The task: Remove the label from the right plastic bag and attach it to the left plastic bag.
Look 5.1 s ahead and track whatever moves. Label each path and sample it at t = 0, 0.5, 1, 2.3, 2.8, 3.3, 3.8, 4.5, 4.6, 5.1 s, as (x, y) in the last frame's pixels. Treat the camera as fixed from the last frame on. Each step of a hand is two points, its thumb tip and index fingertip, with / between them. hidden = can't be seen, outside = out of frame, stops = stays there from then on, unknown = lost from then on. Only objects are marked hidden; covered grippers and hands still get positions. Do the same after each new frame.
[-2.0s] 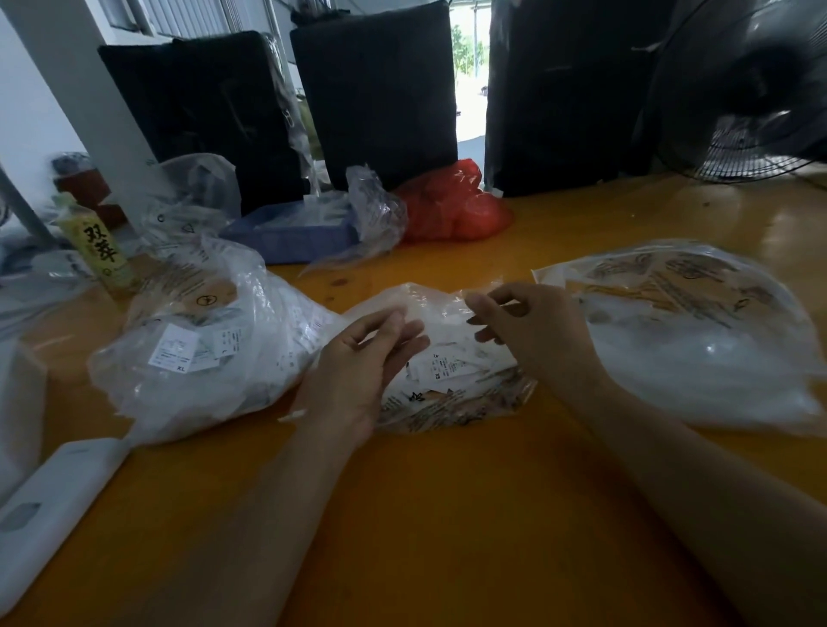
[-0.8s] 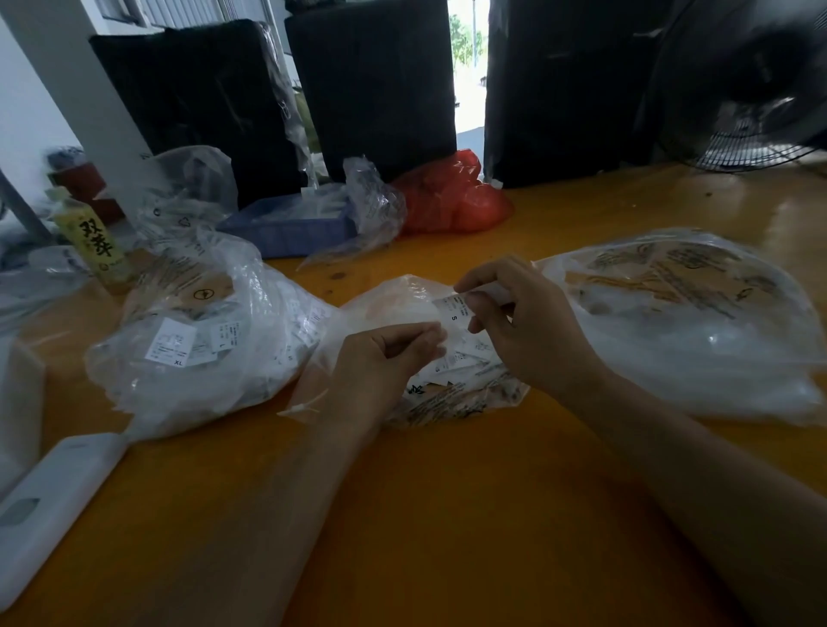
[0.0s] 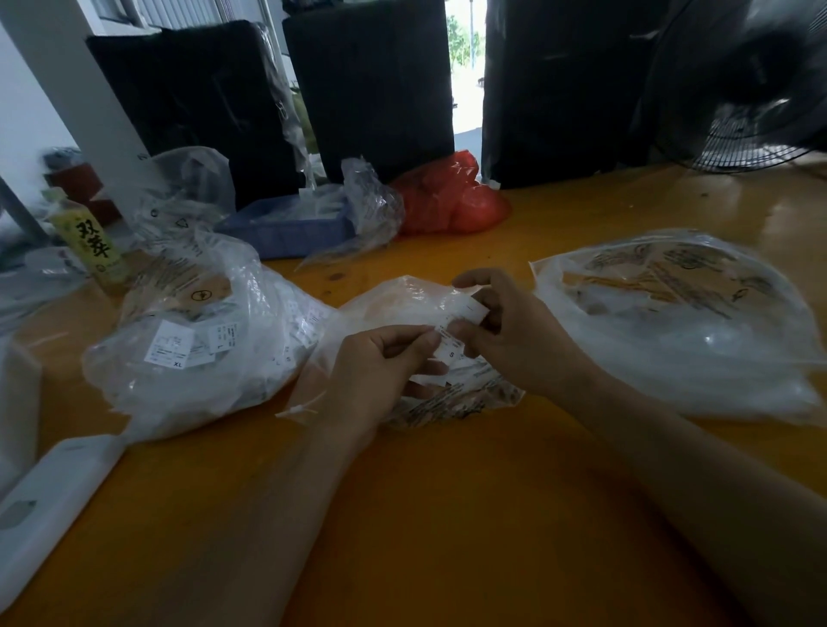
white printed label: (457, 331) (428, 350) (195, 235) (178, 344) stops
small clear plastic sleeve: (435, 352) (427, 356) (193, 239) hidden hidden hidden hidden hidden hidden hidden
small clear plastic sleeve: hidden hidden hidden (433, 300) (441, 335) (446, 332) (452, 331) (401, 321) (407, 325) (407, 327)
left hand: (434, 332)/(435, 325) (426, 321)/(423, 317) (175, 239)/(158, 223) (418, 295)/(414, 286) (431, 328)/(437, 326) (437, 326)/(433, 334) (464, 341)/(442, 276) (404, 312)/(401, 310) (405, 315)/(404, 314) (406, 319)/(403, 312)
right hand: (449, 320)/(456, 280) (439, 329)/(436, 320) (541, 253)/(542, 259) (464, 286)/(450, 297) (446, 307)/(448, 323) (454, 310)/(455, 323) (458, 312)/(449, 336) (441, 370)/(441, 352) (445, 358)/(443, 355) (437, 367)/(434, 348)

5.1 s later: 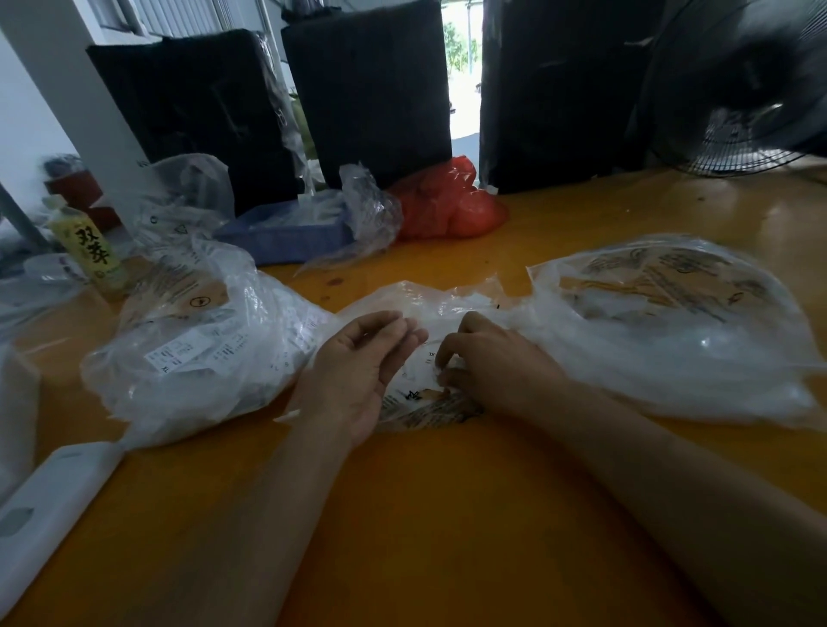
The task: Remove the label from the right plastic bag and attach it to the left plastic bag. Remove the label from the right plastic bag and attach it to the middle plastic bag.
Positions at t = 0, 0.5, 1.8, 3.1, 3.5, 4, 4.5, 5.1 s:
white printed label: hidden (477, 324) (460, 317) (469, 312) (458, 325) (447, 331) (427, 351) (174, 298)
small clear plastic sleeve: (404, 332) (409, 334) (424, 341) (425, 343) (427, 344) (427, 347) (424, 354) (173, 300)
left hand: (403, 324)/(401, 317) (409, 322)/(411, 318) (421, 326)/(426, 321) (427, 338)/(427, 326) (426, 337)/(428, 325) (427, 336)/(426, 326) (426, 328)/(424, 320) (165, 299)/(151, 284)
right hand: (435, 372)/(432, 352) (445, 316)/(455, 314) (465, 307)/(453, 298) (473, 302)/(463, 293) (467, 310)/(455, 305) (456, 314)/(461, 287) (447, 326)/(441, 315) (621, 300)/(623, 320)

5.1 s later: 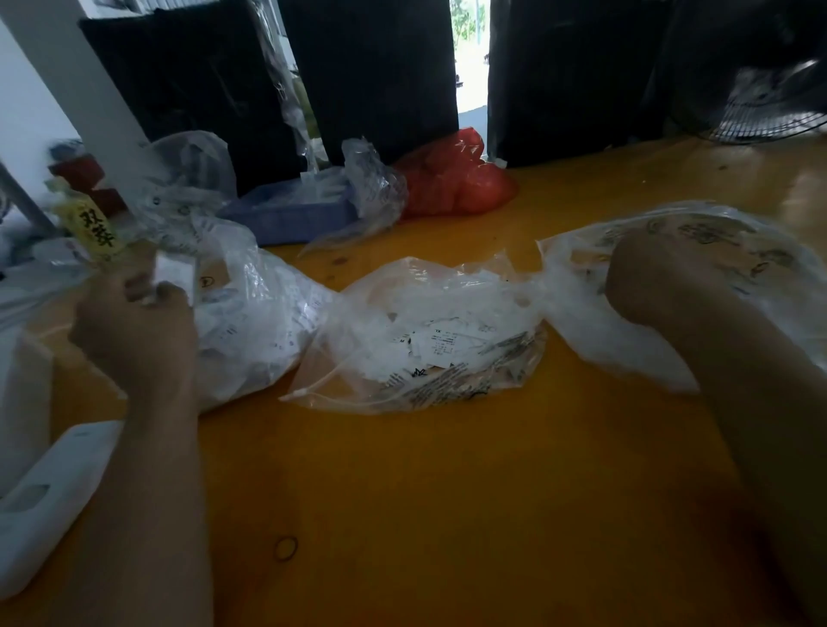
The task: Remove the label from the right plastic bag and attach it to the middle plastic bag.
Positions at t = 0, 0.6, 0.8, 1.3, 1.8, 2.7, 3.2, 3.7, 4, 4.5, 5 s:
white printed label: (174, 277) (178, 300) (179, 309) (182, 332) stops
small clear plastic sleeve: hidden hidden hidden hidden (503, 244) (406, 306) (429, 330) (419, 321) (425, 312) (396, 301) (405, 314)
left hand: (166, 278)/(152, 264) (213, 288)/(217, 298) (196, 279)/(202, 270) (366, 280)/(384, 274) (422, 296)/(434, 289) (417, 295)/(419, 300) (437, 324)/(431, 312) (421, 312)/(418, 297) (421, 293)/(418, 281) (391, 288)/(396, 287) (400, 298)/(397, 294)
right hand: (636, 273)/(638, 294) (622, 293)/(630, 304) (632, 277)/(638, 297) (593, 260)/(622, 280) (507, 242)/(515, 254) (470, 275)/(472, 268) (494, 271)/(488, 268) (580, 228)/(601, 254) (441, 313)/(440, 316) (433, 358)/(437, 326) (452, 293)/(453, 295)

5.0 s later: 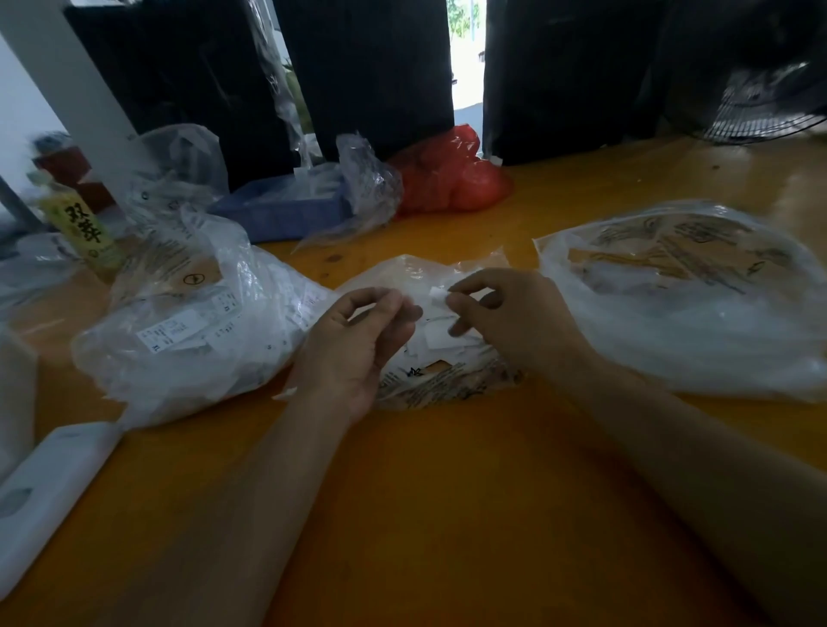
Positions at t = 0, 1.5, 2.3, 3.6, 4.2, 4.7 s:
white printed label: (447, 303) (460, 314) (433, 301) (190, 337) stops
small clear plastic sleeve: (402, 313) (435, 329) (429, 307) hidden hidden hidden
small clear plastic sleeve: hidden hidden hidden (493, 260) (437, 314) (412, 306)
left hand: (397, 296)/(393, 292) (433, 312)/(437, 304) (418, 299)/(413, 281) (298, 248)/(310, 237) (425, 302)/(435, 304) (410, 295)/(407, 295)
right hand: (449, 291)/(450, 293) (457, 294)/(437, 262) (463, 278)/(460, 273) (506, 240)/(503, 263) (448, 289)/(447, 304) (444, 314)/(445, 303)

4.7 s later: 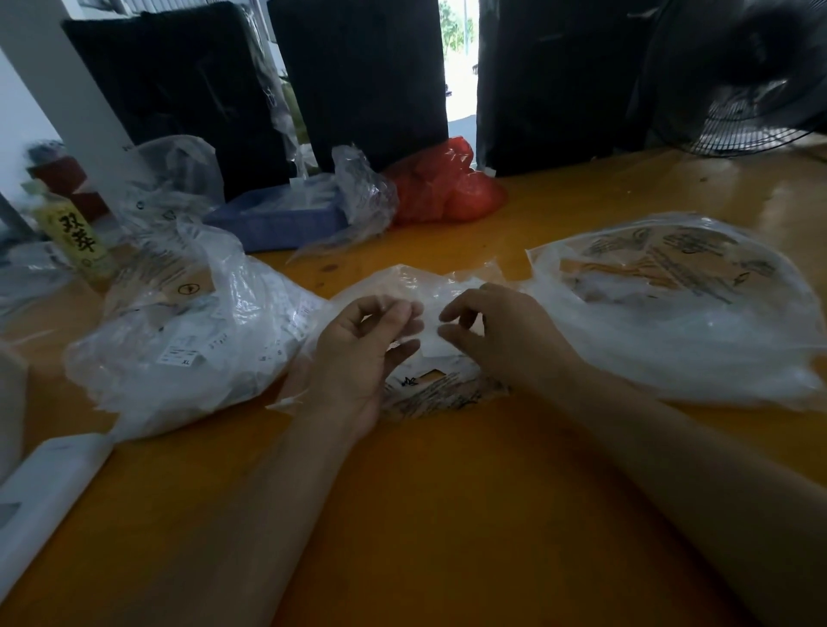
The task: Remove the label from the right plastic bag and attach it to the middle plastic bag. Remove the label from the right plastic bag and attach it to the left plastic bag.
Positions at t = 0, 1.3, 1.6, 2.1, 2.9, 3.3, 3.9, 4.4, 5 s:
white printed label: hidden (471, 303) (474, 275) (447, 277) (440, 317) (421, 345) (171, 249) (173, 295) (174, 344)
small clear plastic sleeve: (406, 317) (413, 317) (416, 321) (419, 319) (422, 333) (418, 347) (172, 253) hidden hidden
left hand: (404, 306)/(401, 306) (402, 312)/(408, 304) (407, 318)/(412, 305) (420, 318)/(420, 304) (414, 319)/(422, 305) (421, 313)/(426, 301) (159, 250)/(137, 225) (201, 302)/(210, 301) (390, 307)/(410, 295)
right hand: (438, 324)/(439, 313) (458, 301)/(470, 309) (487, 267)/(485, 285) (469, 272)/(463, 279) (453, 303)/(454, 303) (436, 318)/(434, 311) (596, 261)/(600, 280) (610, 293)/(610, 312) (613, 281)/(609, 266)

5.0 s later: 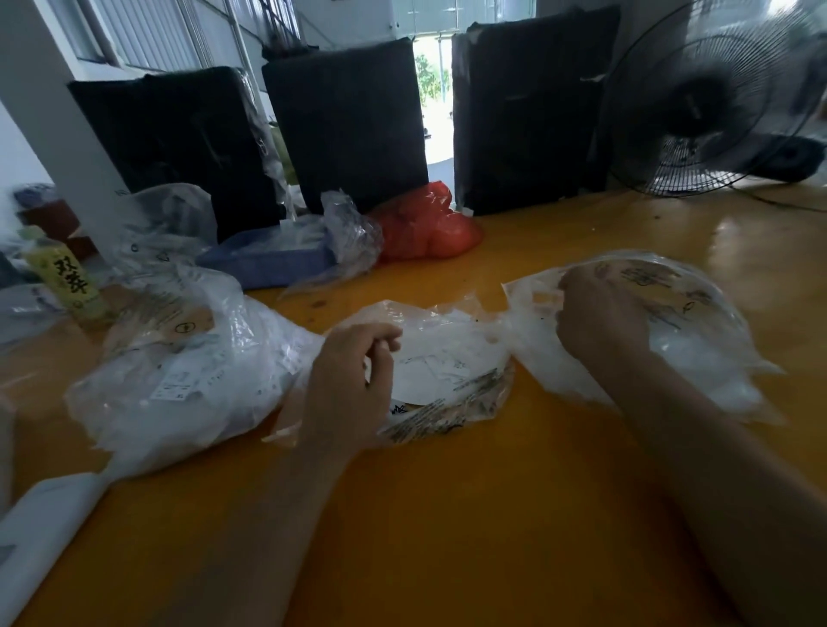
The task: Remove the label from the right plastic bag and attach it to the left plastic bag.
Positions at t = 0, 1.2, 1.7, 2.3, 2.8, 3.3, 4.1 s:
small clear plastic sleeve: (548, 300) (411, 366) (412, 344) (378, 348) (399, 350) (393, 358) (412, 359)
left hand: (379, 339)/(397, 328) (401, 349)/(405, 351) (413, 330)/(400, 327) (371, 336)/(369, 330) (397, 342)/(393, 339) (401, 343)/(400, 337) (426, 356)/(421, 343)
right hand: (578, 311)/(575, 297) (416, 350)/(416, 353) (433, 314)/(427, 335) (407, 399)/(413, 374) (456, 319)/(458, 318) (455, 320)/(455, 320) (436, 328)/(428, 322)

